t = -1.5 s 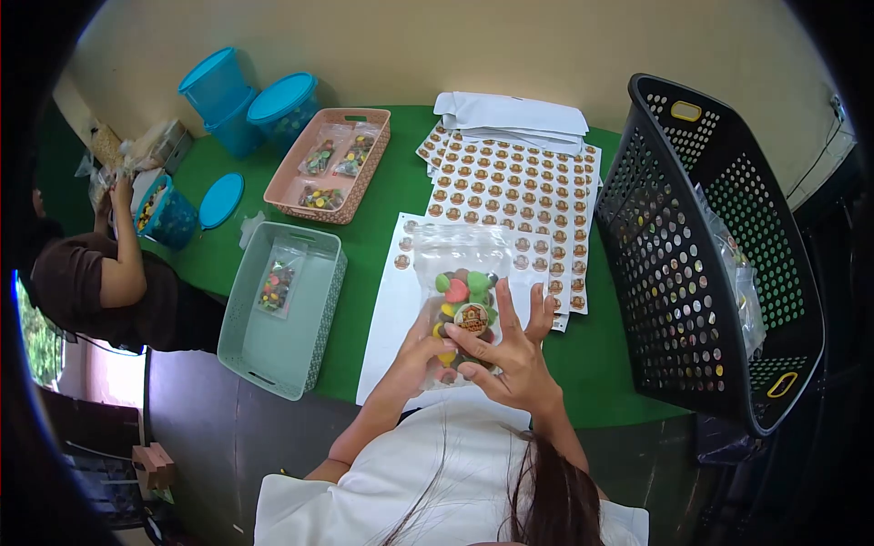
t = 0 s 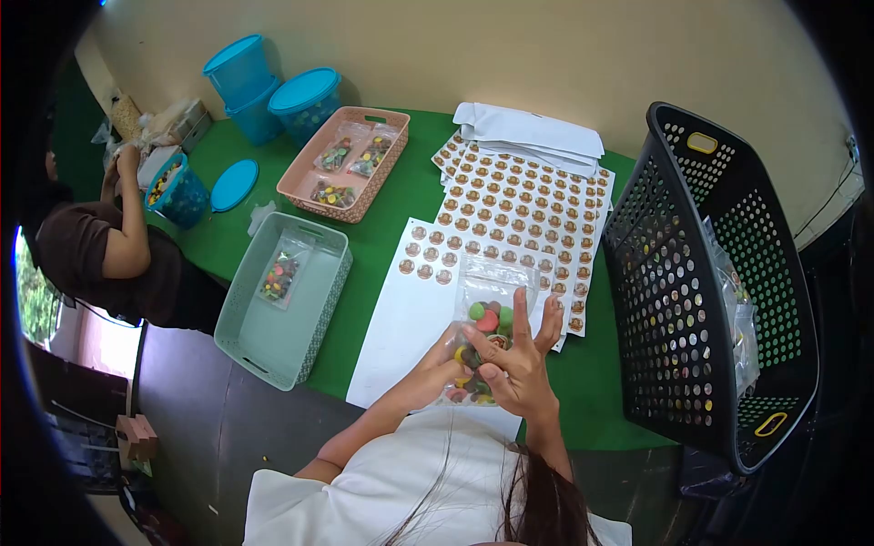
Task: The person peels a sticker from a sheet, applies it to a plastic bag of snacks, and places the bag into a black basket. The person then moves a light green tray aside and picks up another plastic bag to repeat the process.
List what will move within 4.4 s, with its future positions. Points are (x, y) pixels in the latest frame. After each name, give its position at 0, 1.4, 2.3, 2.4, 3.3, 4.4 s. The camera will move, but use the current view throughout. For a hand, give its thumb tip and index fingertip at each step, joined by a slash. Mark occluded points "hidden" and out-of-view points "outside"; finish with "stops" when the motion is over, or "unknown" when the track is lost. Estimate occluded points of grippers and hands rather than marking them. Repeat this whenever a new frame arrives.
clear zip bag of colorful snacks: (490, 328) (481, 326) (513, 358) (511, 359) (476, 368) (474, 354)
left hand: (465, 371)/(478, 321) (461, 365)/(470, 320) (482, 399)/(495, 355) (487, 398)/(490, 355) (470, 367)/(472, 357) (465, 337)/(478, 321)
right hand: (480, 364)/(465, 334) (493, 357)/(479, 328) (537, 333)/(522, 320) (540, 332)/(522, 322) (507, 368)/(498, 357) (507, 338)/(521, 301)

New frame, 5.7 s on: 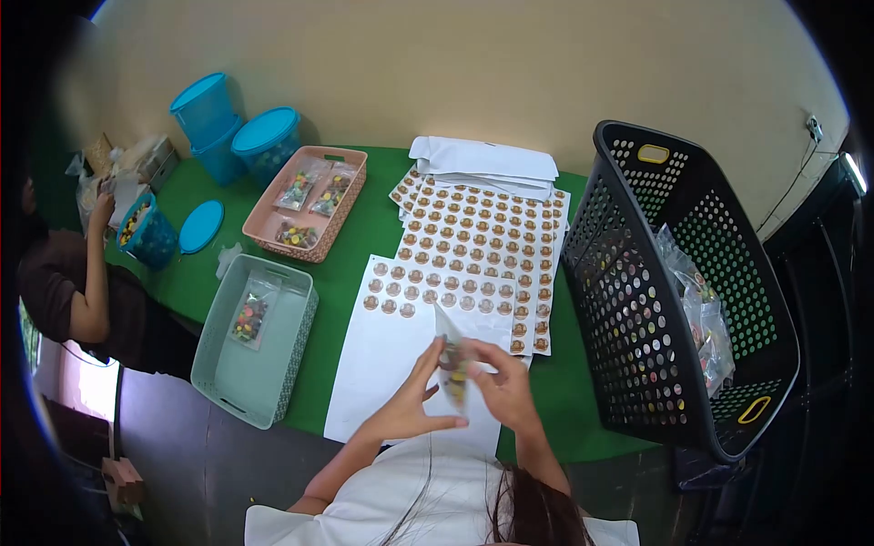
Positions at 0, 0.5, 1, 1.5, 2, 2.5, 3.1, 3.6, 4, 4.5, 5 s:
clear zip bag of colorful snacks: (452, 360) (435, 366) (413, 354) (734, 277) (708, 346) stops
clear zip bag of colorful snacks: (253, 313) (253, 313) (253, 313) (253, 313) (253, 313) (252, 309) (219, 297) (296, 308) (313, 311) (318, 306) (361, 305)
round brown logo sticker: (407, 310) (407, 310) (407, 310) (407, 310) (407, 310) (407, 310) (407, 310) (407, 310) (407, 310) (406, 302) (459, 331)
left hand: (462, 407)/(442, 343) (436, 378)/(433, 352) (407, 358)/(408, 326) (405, 361)/(417, 341) (323, 339)/(323, 324) (264, 329)/(246, 314) (230, 317)/(228, 317) (286, 327)/(300, 317) (301, 329)/(316, 318) (305, 327)/(320, 315) (342, 330)/(367, 312)
right hand: (478, 356)/(472, 340) (443, 380)/(456, 349) (456, 416)/(459, 358) (705, 345)/(743, 331) (510, 358)/(541, 322) (432, 395)/(432, 369) (429, 386)/(429, 361) (405, 351)/(410, 325) (403, 347)/(414, 318) (396, 340)/(408, 304) (460, 337)/(466, 323)

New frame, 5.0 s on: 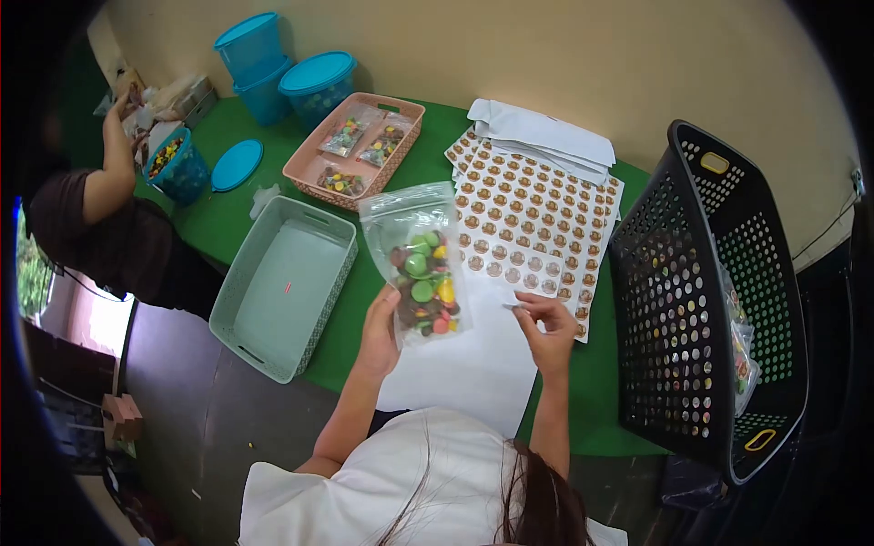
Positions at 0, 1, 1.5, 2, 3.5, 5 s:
clear zip bag of colorful snacks: (419, 265) (490, 312) (492, 313) (502, 315) (497, 326) (495, 314)
round brown logo sticker: (511, 306) (500, 343) (498, 345) (505, 347) (495, 344) (494, 336)
left hand: (396, 290)/(423, 273) (475, 361)/(478, 309) (473, 363)/(477, 319) (482, 366)/(487, 325) (477, 365)/(481, 322) (478, 354)/(478, 315)
right hand: (514, 312)/(523, 299) (513, 361)/(514, 350) (513, 358)/(513, 352) (518, 362)/(519, 356) (506, 384)/(505, 342) (495, 383)/(492, 351)

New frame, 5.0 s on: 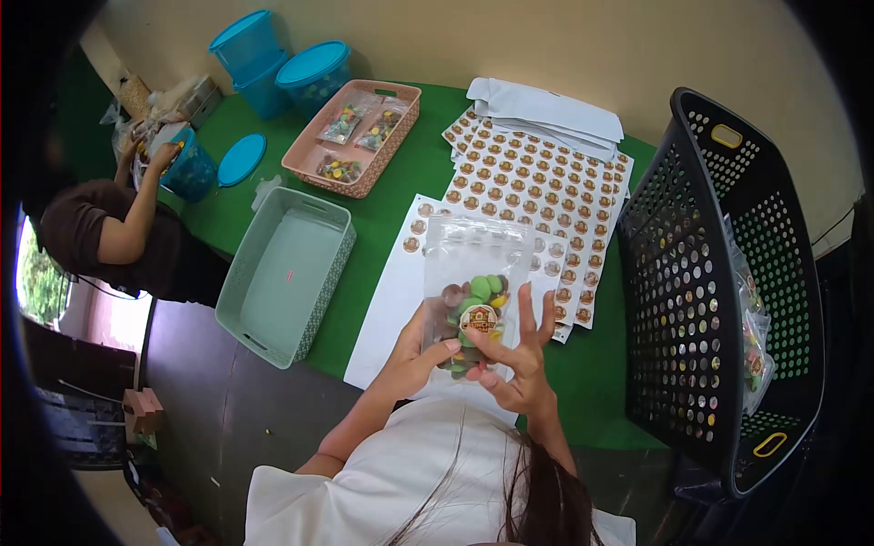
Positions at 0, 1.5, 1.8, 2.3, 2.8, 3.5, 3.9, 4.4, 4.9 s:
clear zip bag of colorful snacks: (477, 299) (468, 307) (466, 302) (489, 315) (473, 310) (489, 312) (475, 312) (504, 337) (501, 344)
round brown logo sticker: (478, 322) (475, 325) (471, 318) (490, 340) (475, 329) (492, 339) (476, 331) (500, 361) (492, 369)
left hand: (455, 342)/(457, 300) (455, 349)/(453, 294) (451, 340)/(450, 289) (467, 355)/(473, 310) (455, 351)/(458, 301) (469, 359)/(477, 310) (454, 351)/(457, 304) (476, 377)/(486, 332) (467, 378)/(482, 334)

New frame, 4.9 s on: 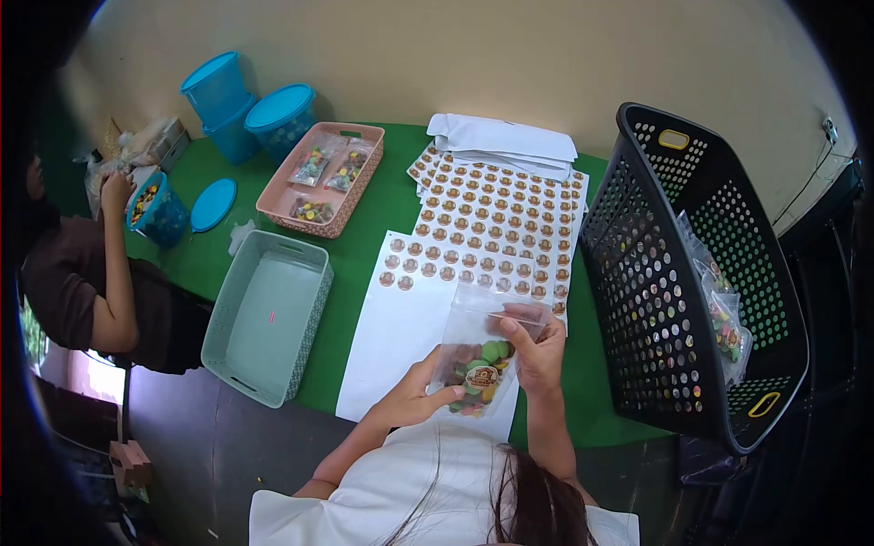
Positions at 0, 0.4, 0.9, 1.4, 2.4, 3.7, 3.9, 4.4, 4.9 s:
clear zip bag of colorful snacks: (488, 354) (487, 350) (461, 377) (469, 378) (444, 344) (456, 365) (465, 367) (449, 345) (468, 362)
round brown logo sticker: (482, 377) (480, 375) (459, 398) (469, 399) hidden hidden hidden hidden (477, 375)
left hand: (461, 389)/(468, 348) (461, 385)/(466, 349) (466, 356)/(455, 343) (450, 352)/(458, 350) (457, 383)/(434, 305) (447, 352)/(449, 354) (440, 342)/(451, 337) (469, 361)/(422, 297) (456, 342)/(461, 331)
right hand: (504, 327)/(506, 299) (526, 317)/(496, 316) (496, 351)/(474, 348) (483, 353)/(478, 351) (461, 407)/(440, 336) (481, 353)/(483, 344) (497, 347)/(491, 339) (455, 370)/(451, 341) (490, 357)/(483, 341)

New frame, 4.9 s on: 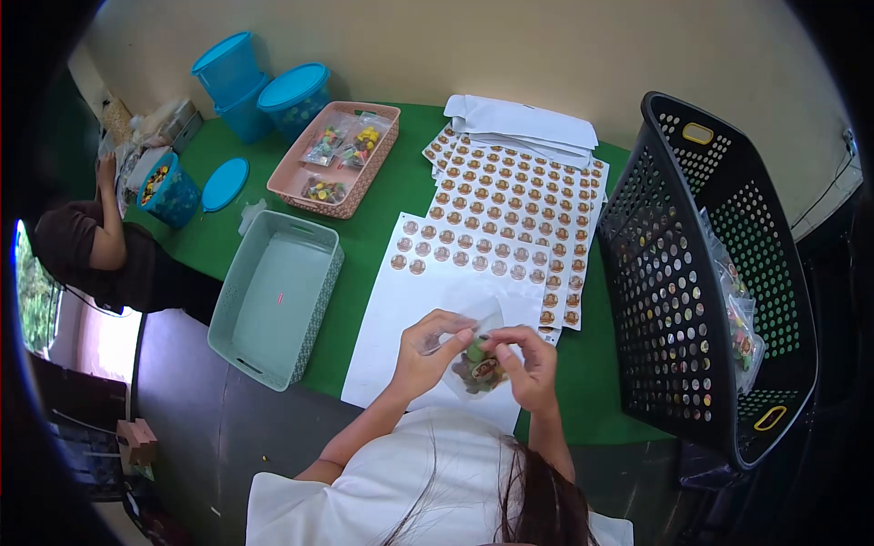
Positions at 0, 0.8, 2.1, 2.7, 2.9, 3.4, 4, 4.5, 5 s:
clear zip bag of colorful snacks: (477, 355) (476, 355) (450, 358) (461, 344) (476, 324) (455, 349) (447, 340) (479, 320) (490, 323)
round brown logo sticker: (485, 369) hidden hidden hidden hidden hidden (455, 362) (482, 335) (491, 341)
left hand: (466, 333)/(471, 322) (465, 349)/(468, 341) (459, 352)/(450, 350) (453, 333)/(455, 307) (471, 364)/(463, 304) (451, 341)/(463, 333) (412, 311)/(441, 306) (472, 342)/(463, 313) (483, 343)/(476, 320)
right hand: (500, 350)/(493, 334) (496, 345)/(499, 345) (476, 354)/(478, 343) (496, 338)/(496, 335) (509, 325)/(510, 319) (480, 340)/(499, 315) (465, 357)/(458, 346) (494, 331)/(484, 330) (499, 329)/(489, 325)

